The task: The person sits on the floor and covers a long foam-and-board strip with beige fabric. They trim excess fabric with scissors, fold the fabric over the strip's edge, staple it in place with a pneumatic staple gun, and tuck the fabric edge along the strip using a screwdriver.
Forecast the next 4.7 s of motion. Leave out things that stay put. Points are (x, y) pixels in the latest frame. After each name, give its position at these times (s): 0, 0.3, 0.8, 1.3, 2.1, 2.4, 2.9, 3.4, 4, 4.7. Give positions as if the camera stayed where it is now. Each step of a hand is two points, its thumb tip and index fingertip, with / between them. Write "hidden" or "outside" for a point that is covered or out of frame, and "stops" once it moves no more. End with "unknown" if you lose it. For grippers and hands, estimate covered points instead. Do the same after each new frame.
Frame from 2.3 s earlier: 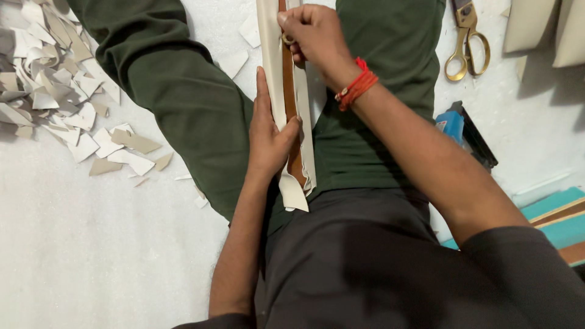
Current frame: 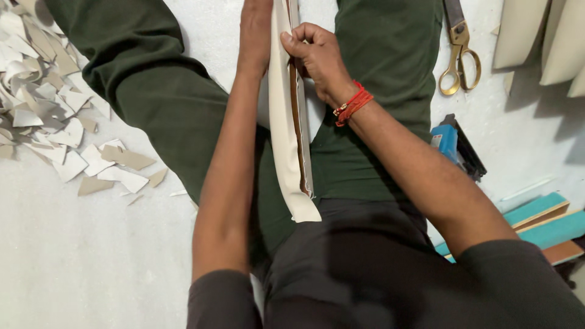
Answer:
long board strip covered in beige fabric: (287, 69) (287, 68) (286, 69) (388, 18) (397, 17) (396, 18) (297, 57) (277, 54) (276, 49) (274, 49)
blue pneumatic staple gun: (454, 148) (454, 148) (443, 151) (466, 135) (429, 82) (432, 52) (449, 150) hidden hidden hidden
left hand: outside (275, 36)/outside (272, 35)/outside (359, 52)/outside (375, 64)/outside (374, 62)/outside (292, 44)/outside (270, 37)/(247, 4) (270, 42)/(252, 9) (275, 50)/(267, 23)
right hand: (283, 35)/(290, 46) (281, 39)/(285, 45) (422, 171)/(462, 134) (452, 157)/(459, 155) (437, 105)/(432, 74) (432, 90)/(439, 70) (449, 168)/(472, 137) (425, 63)/(458, 25) (392, 83)/(409, 64) (423, 50)/(448, 26)

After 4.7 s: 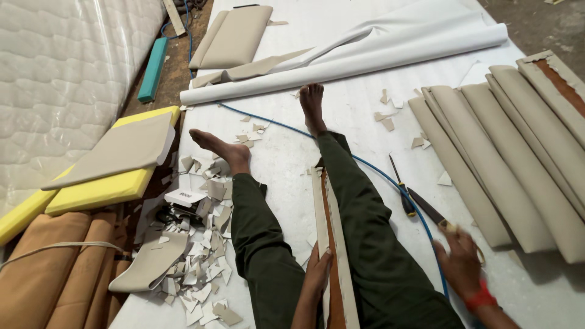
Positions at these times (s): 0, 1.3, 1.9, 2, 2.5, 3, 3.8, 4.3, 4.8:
black and yellow screwdriver: (403, 190) hidden (381, 291) (380, 290) (376, 277) (366, 255) (358, 254) (364, 270) (365, 261)
small roll of beige fabric: hidden hidden outside (407, 328) (399, 308) (391, 285) (382, 289) (386, 310) (385, 291)
left hand: (330, 246)/(326, 234) (343, 289)/(319, 257) (330, 278)/(324, 260) (326, 275)/(328, 263) (230, 239)/(203, 231) (342, 262)/(331, 244) (342, 258)/(337, 259) stops

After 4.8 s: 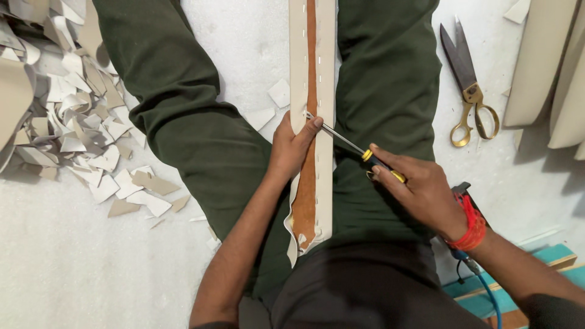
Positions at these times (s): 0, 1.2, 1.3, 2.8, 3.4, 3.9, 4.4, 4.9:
black and yellow screwdriver: (367, 155) (369, 155) (380, 156) (361, 152) (351, 162) (341, 166) (350, 167) (348, 164)
small roll of beige fabric: (371, 175) (377, 181) (387, 179) (371, 183) (366, 193) (338, 193) (351, 195) (349, 194)
left hand: (319, 118)/(309, 115) (302, 115)/(310, 110) (298, 114)/(309, 107) (308, 114)/(305, 112) (308, 113)/(302, 102) (307, 114)/(310, 103) (309, 111)/(306, 100) (309, 112)/(304, 101)
right hand: (378, 174)/(374, 149) (379, 174)/(375, 149) (387, 174)/(384, 147) (372, 163)/(359, 159) (368, 168)/(347, 177) (347, 179)/(334, 177) (358, 181)/(346, 175) (358, 175)/(343, 174)

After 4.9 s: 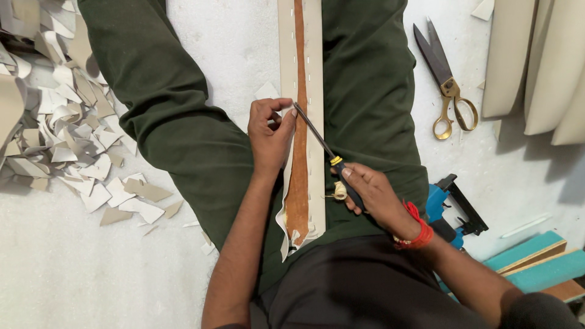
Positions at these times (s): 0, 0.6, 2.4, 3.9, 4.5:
long board strip covered in beige fabric: (301, 93) (301, 95) (302, 112) (311, 122) (316, 131)
black and yellow screwdriver: (336, 161) (329, 166) (445, 66) hidden hidden
small roll of beige fabric: (339, 191) (323, 192) (318, 146) hidden hidden
left hand: (295, 112)/(290, 102) (295, 112)/(289, 100) (226, 48)/(212, 43) unknown
right hand: (347, 171)/(332, 172) (333, 168)/(326, 179) (321, 143)/(318, 133) (338, 120)/(311, 136) (335, 125)/(314, 137)

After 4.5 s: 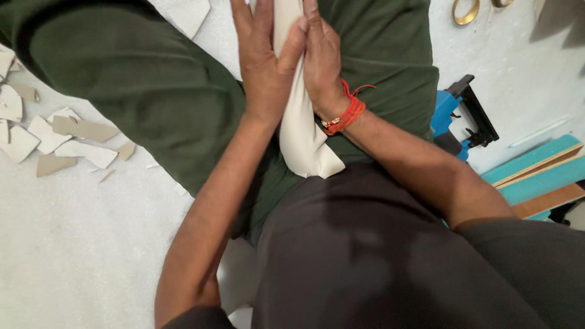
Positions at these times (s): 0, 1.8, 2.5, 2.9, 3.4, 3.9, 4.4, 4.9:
long board strip covered in beige fabric: (289, 18) (249, 25) (248, 33) (253, 37) (253, 39) (246, 30) (250, 42) outside
blue pneumatic staple gun: (459, 117) (459, 117) (459, 117) (459, 117) (459, 117) (459, 117) (459, 117) (449, 107)
left hand: (296, 21)/outside outside (256, 28)/(244, 9) (256, 32)/(248, 10) (228, 7)/(233, 4) (250, 1)/outside (265, 69)/(216, 21) (296, 61)/outside
right hand: (314, 7)/(289, 30) (260, 12)/(260, 40) (265, 15)/(263, 37) (269, 13)/(272, 33) (254, 11)/(259, 27) (267, 15)/(259, 32) (261, 30)/(270, 36) (428, 123)/(456, 88)

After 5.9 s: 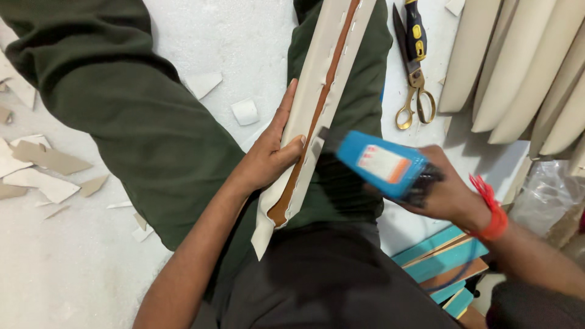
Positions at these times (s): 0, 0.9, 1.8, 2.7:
long board strip covered in beige fabric: (326, 84) (333, 74) (324, 65) (329, 64)
blue pneumatic staple gun: (384, 168) (374, 154) (358, 150) (384, 117)
left hand: (302, 142)/(292, 80) (303, 144)/(295, 82) (282, 77)/(305, 74) (319, 116)/(316, 58)
right hand: (384, 196)/(380, 173) (378, 180)/(373, 158) (368, 173)/(366, 152) (382, 150)/(390, 133)

